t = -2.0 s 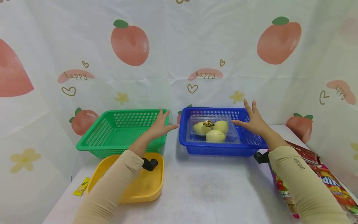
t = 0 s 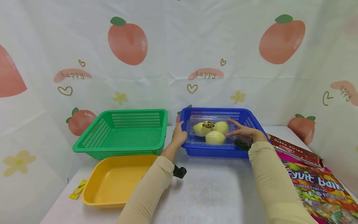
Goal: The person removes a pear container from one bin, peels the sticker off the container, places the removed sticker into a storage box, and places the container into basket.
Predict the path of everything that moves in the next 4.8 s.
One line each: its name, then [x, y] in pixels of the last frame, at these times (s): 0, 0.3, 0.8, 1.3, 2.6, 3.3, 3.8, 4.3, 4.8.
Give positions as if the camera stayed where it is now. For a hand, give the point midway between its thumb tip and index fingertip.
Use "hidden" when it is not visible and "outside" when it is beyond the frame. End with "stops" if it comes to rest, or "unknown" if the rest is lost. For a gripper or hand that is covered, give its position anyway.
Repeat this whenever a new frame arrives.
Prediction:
clear plastic container of pears: [212, 130] [211, 130] [211, 130] [212, 129] [216, 123] [218, 120] [218, 120] [217, 130] [216, 141]
black and gold sticker: [208, 124] [207, 125] [207, 124] [208, 122] [213, 115] [214, 109] [214, 109] [213, 118] [211, 131]
left hand: [181, 127] [181, 127] [181, 127] [182, 127] [181, 127] [182, 127] [180, 116] [188, 117] [184, 128]
right hand: [227, 128] [226, 128] [226, 129] [227, 125] [234, 118] [236, 113] [239, 113] [240, 123] [243, 132]

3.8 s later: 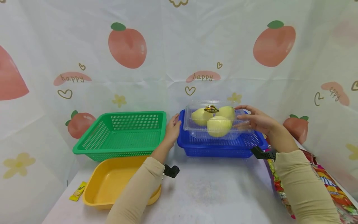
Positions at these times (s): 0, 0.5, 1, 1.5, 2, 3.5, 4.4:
clear plastic container of pears: [215, 120] [214, 130] [213, 139] [212, 159] [211, 176] [209, 191] [209, 189]
black and gold sticker: [211, 110] [210, 118] [208, 130] [207, 149] [204, 166] [203, 182] [203, 180]
left hand: [178, 117] [187, 117] [183, 128] [179, 148] [178, 168] [180, 186] [180, 185]
right hand: [235, 113] [237, 122] [239, 131] [238, 151] [239, 168] [234, 184] [235, 182]

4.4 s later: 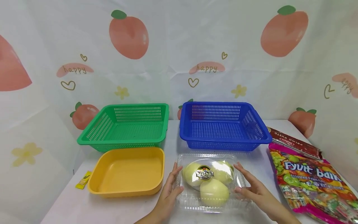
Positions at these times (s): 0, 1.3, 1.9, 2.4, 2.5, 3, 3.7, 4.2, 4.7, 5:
right hand: [236, 176] [218, 158] [204, 159] [198, 163] [198, 164] [197, 169] [200, 170] stops

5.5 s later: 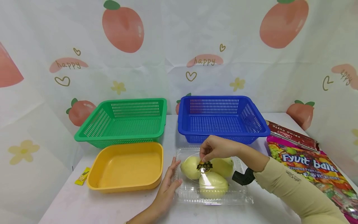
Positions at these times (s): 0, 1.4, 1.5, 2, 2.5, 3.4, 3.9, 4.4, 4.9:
black and gold sticker: [205, 166] [208, 165] [208, 165] [210, 162] [211, 152] [200, 148] [193, 148] [181, 143] [165, 143]
left hand: [179, 171] [178, 171] [178, 171] [178, 172] [179, 172] [178, 170] [161, 159] [146, 153] [122, 146]
right hand: [202, 164] [209, 162] [209, 161] [211, 156] [212, 147] [200, 143] [192, 143] [179, 140] [162, 139]

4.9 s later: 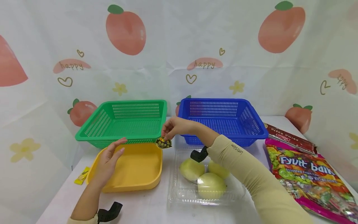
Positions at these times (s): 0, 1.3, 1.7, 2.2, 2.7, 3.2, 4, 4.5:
black and gold sticker: [164, 143] [138, 153] [135, 157] [131, 165] [130, 165] [133, 167] [135, 168] [135, 168]
left hand: [122, 145] [98, 154] stops
right hand: [161, 139] [135, 149] [133, 153] [130, 160] [130, 161] [132, 163] stops

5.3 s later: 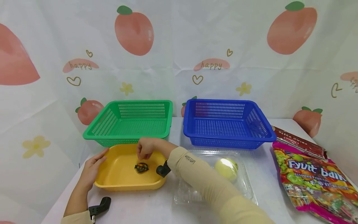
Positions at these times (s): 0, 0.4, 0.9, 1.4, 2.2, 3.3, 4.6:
left hand: [103, 151] [102, 152] [106, 145] [122, 144] [156, 159] [174, 173] [184, 184]
right hand: [137, 160] [141, 153] [154, 147] [175, 141] [212, 154] [239, 176] [236, 185]

